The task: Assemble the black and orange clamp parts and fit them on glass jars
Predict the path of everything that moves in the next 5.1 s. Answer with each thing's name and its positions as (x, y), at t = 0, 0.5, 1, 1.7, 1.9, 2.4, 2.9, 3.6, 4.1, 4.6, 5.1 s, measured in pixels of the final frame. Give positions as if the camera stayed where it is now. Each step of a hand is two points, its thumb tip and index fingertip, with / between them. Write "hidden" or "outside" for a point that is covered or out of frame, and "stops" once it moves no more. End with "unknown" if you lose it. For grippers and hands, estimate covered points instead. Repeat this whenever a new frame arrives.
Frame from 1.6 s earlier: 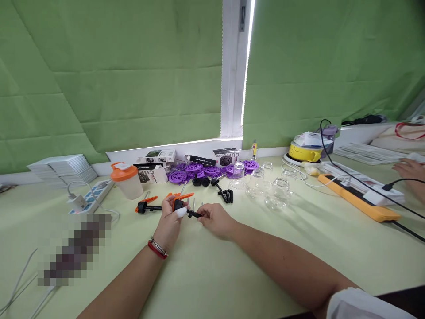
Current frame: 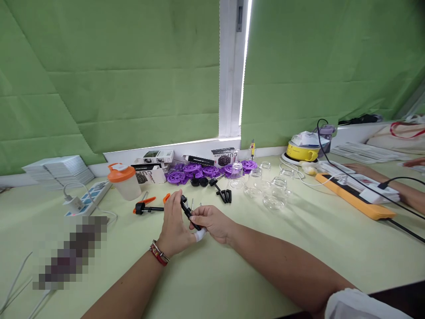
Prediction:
black and orange clamp assembly: (188, 212) (189, 214) (183, 214) (189, 234) stops
small metal spring: hidden hidden (200, 205) (200, 211) (200, 210) (194, 217) hidden hidden hidden hidden hidden
left hand: (200, 227)/(184, 190) (202, 229)/(187, 192) (193, 226)/(186, 194) (192, 218)/(201, 215) (192, 217)/(201, 214) (194, 217)/(202, 221) (196, 217)/(198, 224) (197, 218)/(198, 227) (197, 218)/(199, 224) stops
right hand: (190, 219)/(192, 219) (189, 220)/(192, 221) (202, 205)/(201, 204) (202, 210)/(201, 213) (203, 211)/(202, 213) (194, 220)/(191, 219) (190, 229)/(190, 224) (193, 233)/(191, 224) (194, 234)/(193, 225) stops

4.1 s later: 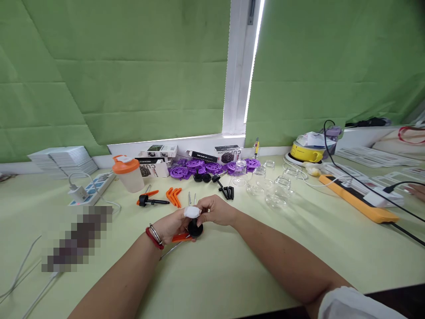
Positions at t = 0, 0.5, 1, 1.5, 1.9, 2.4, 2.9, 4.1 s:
left hand: (200, 212)/(202, 218) (200, 211)/(203, 218) (201, 212)/(205, 218) (200, 212)/(203, 221) (200, 212)/(203, 218) (200, 211)/(203, 219) (199, 212)/(202, 221) (199, 211)/(189, 223)

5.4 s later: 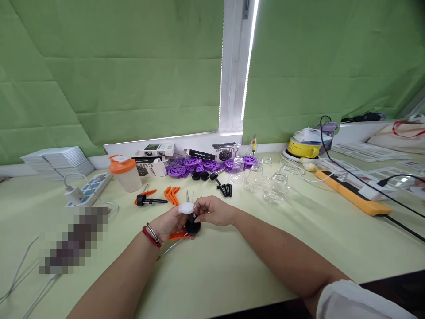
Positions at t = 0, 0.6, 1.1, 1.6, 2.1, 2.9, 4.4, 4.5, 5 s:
left hand: (195, 209)/(190, 220) (195, 209)/(186, 222) (196, 208)/(200, 218) (196, 207)/(202, 218) stops

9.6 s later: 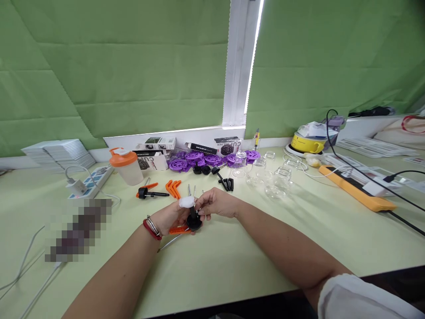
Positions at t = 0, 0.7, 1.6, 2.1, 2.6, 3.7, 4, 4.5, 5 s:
black and orange clamp assembly: (193, 221) (193, 221) (191, 206) (195, 194) (186, 195) (156, 191) stops
left hand: (197, 200)/(206, 211) (197, 201)/(208, 208) (186, 189)/(199, 190) (205, 218)/(187, 175) (183, 191)/(188, 182) (147, 189)/(147, 184) (150, 190)/(154, 180) (150, 190)/(153, 183) (147, 187)/(151, 183)
right hand: (199, 215)/(197, 211) (199, 214)/(195, 212) (199, 197)/(200, 204) (197, 202)/(198, 206) (199, 202)/(197, 201) (231, 178)/(228, 176) (232, 179)/(229, 177) (220, 176)/(221, 177) (219, 175)/(220, 175)

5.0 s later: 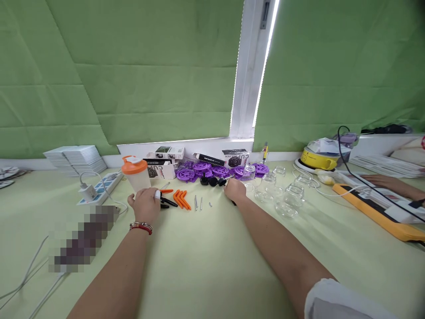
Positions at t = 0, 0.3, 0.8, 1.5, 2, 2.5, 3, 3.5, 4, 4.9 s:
black cap piece with metal rod: (222, 183) (223, 179) (195, 195) (159, 194) (173, 197) (190, 202) (200, 211) (199, 216) (178, 202) (189, 207)
orange angled lever: (183, 198) (183, 198) (183, 199) (183, 200) (215, 184) (222, 191) (210, 204) (208, 208) (188, 192) (195, 198)
metal pin: (201, 203) (201, 203) (201, 203) (201, 203) (201, 203) (201, 203) (201, 203) (201, 203) (201, 203) (197, 232)
left hand: (155, 195)/(159, 191) (153, 191)/(155, 194) (196, 199)/(193, 193) (167, 194)/(161, 188) (178, 201)/(175, 191) (191, 210)/(191, 195) (203, 218)/(203, 200) (195, 202)/(206, 202) (175, 192)/(180, 191) (185, 198)/(191, 197)
right hand: (227, 187)/(228, 187) (228, 183)/(229, 188) (201, 205)/(202, 207) (193, 207)/(191, 208) (221, 195)/(221, 200) (226, 208)/(226, 210) (221, 212)/(222, 219) (219, 214)/(217, 221) (209, 215)/(200, 212) (198, 255)/(198, 257)

